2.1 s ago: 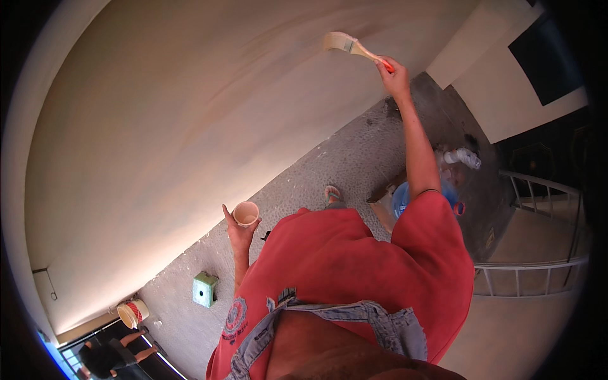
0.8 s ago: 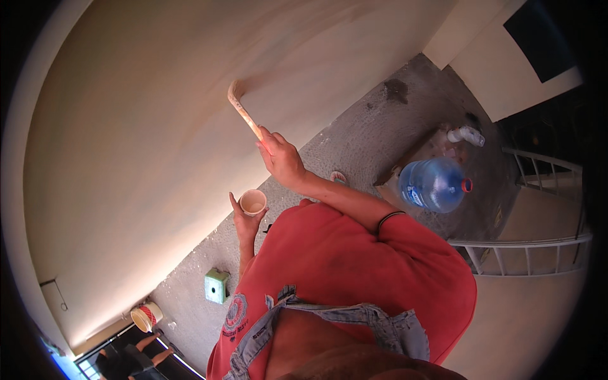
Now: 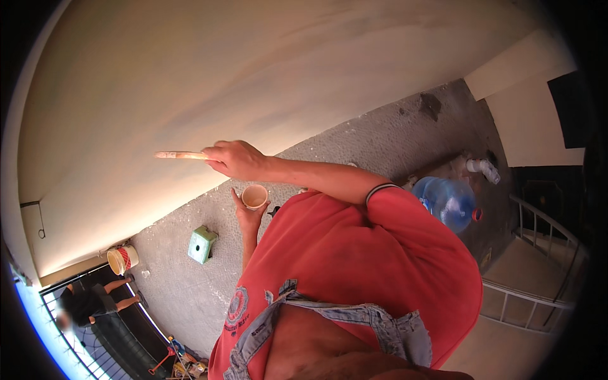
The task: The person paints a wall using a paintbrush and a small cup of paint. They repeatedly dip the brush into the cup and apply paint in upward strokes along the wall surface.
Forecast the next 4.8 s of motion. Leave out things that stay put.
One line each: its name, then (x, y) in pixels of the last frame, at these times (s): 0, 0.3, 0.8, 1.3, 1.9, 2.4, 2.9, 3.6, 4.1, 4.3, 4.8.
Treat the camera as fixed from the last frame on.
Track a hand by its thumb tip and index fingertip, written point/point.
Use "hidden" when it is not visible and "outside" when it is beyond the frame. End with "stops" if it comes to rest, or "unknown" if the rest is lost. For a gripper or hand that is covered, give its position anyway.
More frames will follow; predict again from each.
wooden paintbrush with orange handle tip: (189, 155) (226, 96) (396, 39) (452, 36) (462, 39) (385, 52) (340, 84) (374, 71) (286, 48) (354, 27) (453, 24)
small plastic paint cup: (255, 198) (258, 192) (277, 172) (303, 148) (300, 155) (299, 151) (291, 160) (282, 167) (281, 170) (283, 168) (287, 161)
left hand: (269, 202)/(231, 188) (273, 197)/(234, 184) (291, 180)/(253, 159) (316, 159)/(281, 131) (313, 165)/(277, 139) (312, 163)/(279, 133) (303, 170)/(270, 142) (293, 178)/(259, 151) (294, 178)/(257, 157) (296, 176)/(257, 156) (300, 169)/(263, 146)
right hand: (210, 163)/(205, 155) (250, 104)/(253, 97) (415, 51)/(416, 49) (464, 48)/(465, 46) (459, 47)/(462, 45) (382, 79)/(390, 69) (357, 112)/(357, 96) (389, 89)/(385, 83) (307, 56)/(309, 49) (371, 35)/(373, 30) (465, 35)/(466, 33)

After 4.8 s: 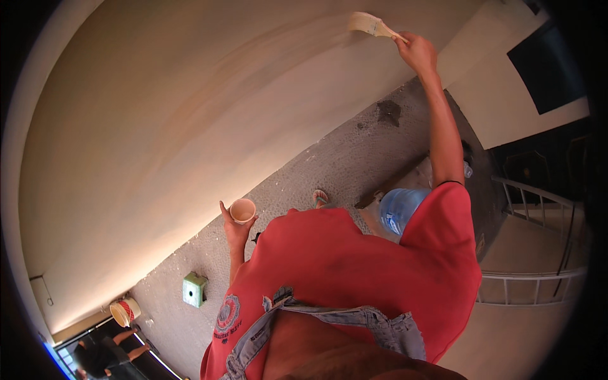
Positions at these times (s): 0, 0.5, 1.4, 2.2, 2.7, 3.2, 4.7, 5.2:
wooden paintbrush with orange handle tip: (382, 29) (410, 30) (196, 149) (276, 79) (369, 67) (306, 136) (302, 140) (329, 103)
small plastic paint cup: (242, 211) (241, 212) (233, 217) (235, 222) (252, 191) (270, 156) (278, 153) (295, 116)
left hand: (256, 216)/(218, 201) (255, 217)/(217, 203) (246, 222)/(212, 205) (248, 228)/(213, 215) (265, 199)/(230, 176) (285, 169)/(243, 131) (293, 168)/(248, 125) (314, 134)/(264, 84)
right hand: (396, 38)/(399, 35) (411, 45)/(413, 43) (210, 179)/(214, 164) (301, 86)/(298, 77) (376, 86)/(378, 80) (329, 133)/(325, 124) (320, 136)/(318, 131) (354, 101)/(348, 94)

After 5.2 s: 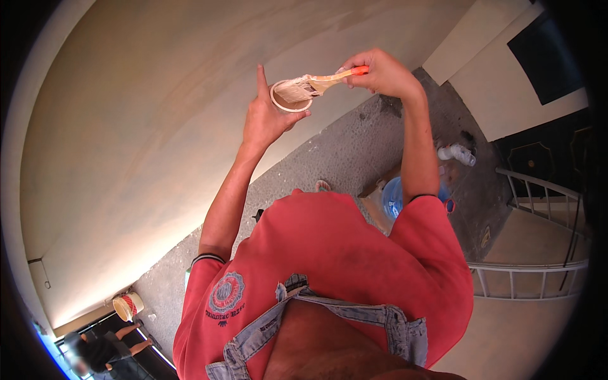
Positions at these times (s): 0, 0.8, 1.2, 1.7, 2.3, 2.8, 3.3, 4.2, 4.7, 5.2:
wooden paintbrush with orange handle tip: (323, 83) (349, 8) (392, 5) (379, 3) (192, 112) (254, 93) outside (222, 98) (145, 191) (223, 77)
small plastic paint cup: (291, 96) (260, 84) (248, 138) (220, 191) (209, 201) (207, 217) (218, 210) (206, 224) (194, 238) (203, 233)
left hand: (310, 113)/(259, 67) (282, 96)/(231, 72) (266, 149)/(227, 123) (235, 196)/(202, 183) (225, 206)/(194, 193) (221, 219)/(192, 212) (232, 212)/(201, 206) (220, 229)/(192, 219) (207, 242)/(181, 233) (216, 234)/(190, 228)
right hand: (348, 79)/(342, 73) (367, 19)/(367, 13) (406, 20)/(407, 16) (375, 17)/(381, 11) (201, 148)/(203, 121) (268, 130)/(272, 109) (410, 13)/(417, 8) (225, 132)/(232, 109) (165, 211)/(157, 193) (250, 82)/(247, 72)

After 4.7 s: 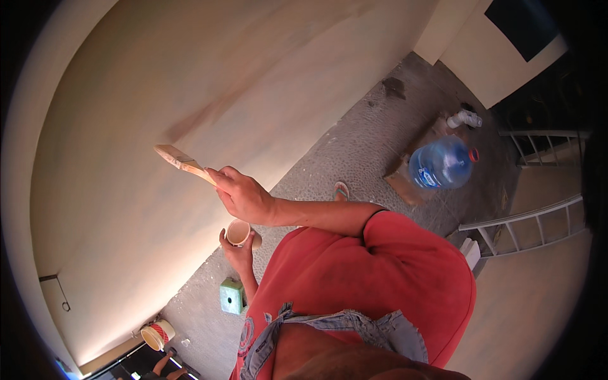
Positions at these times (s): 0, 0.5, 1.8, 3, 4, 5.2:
wooden paintbrush with orange handle tip: (193, 168) (271, 51) outside (318, 49) outside (295, 16)
small plastic paint cup: (238, 233) (248, 225) (284, 174) (269, 187) (284, 175) (256, 226)
left hand: (254, 233)/(222, 230) (264, 223)/(232, 223) (300, 174)/(265, 173) (285, 189)/(253, 183) (301, 176)/(267, 175) (270, 228)/(240, 222)
right hand: (219, 188)/(209, 168) (298, 53)/(292, 46) outside (339, 59)/(335, 51) outside (299, 42)/(306, 29)

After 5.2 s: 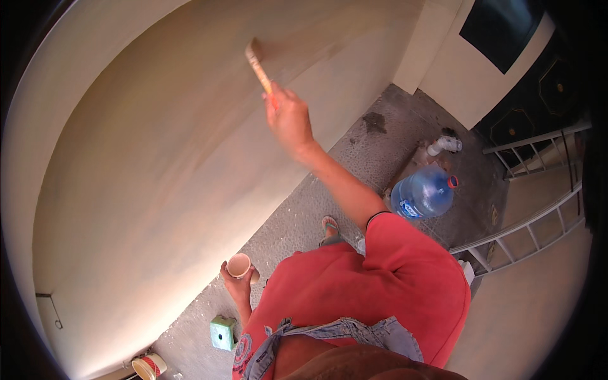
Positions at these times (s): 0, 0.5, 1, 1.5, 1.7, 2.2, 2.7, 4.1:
wooden paintbrush with orange handle tip: (259, 71) (153, 201) (261, 88) (350, 44) (366, 36) (394, 23) (402, 29) (260, 150)
small plastic paint cup: (239, 266) (240, 280) (245, 268) (267, 219) (273, 211) (276, 203) (278, 205) (248, 251)
left hand: (253, 268)/(224, 262) (254, 279)/(226, 278) (260, 266)/(232, 268) (282, 217)/(250, 218) (289, 210)/(257, 211) (292, 204)/(261, 202) (294, 206)/(262, 203) (263, 252)/(233, 247)
right hand: (264, 97)/(270, 83) (180, 207)/(172, 194) (285, 88)/(282, 80) (365, 47)/(364, 45) (380, 40)/(379, 39) (403, 27)/(404, 27) (404, 34)/(405, 36) (273, 171)/(274, 161)

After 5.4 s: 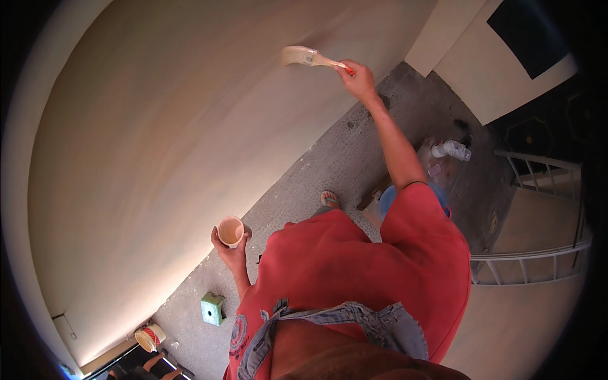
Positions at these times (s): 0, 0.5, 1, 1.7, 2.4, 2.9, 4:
wooden paintbrush with orange handle tip: (320, 60) (363, 32) (402, 18) (352, 40) outside (236, 72) (122, 265)
small plastic paint cup: (231, 232) (260, 196) (259, 197) (262, 203) (238, 236) (220, 246) (217, 291)
left hand: (247, 233)/(214, 227) (277, 198)/(241, 193) (277, 200)/(241, 192) (279, 205)/(244, 198) (254, 235)/(222, 233) (235, 249)/(205, 242) (228, 289)/(205, 292)
right hand: (335, 67)/(337, 64) (376, 38)/(378, 37) (410, 28)/(412, 30) (351, 57)/(355, 50) outside (242, 100)/(247, 87) (140, 270)/(138, 264)

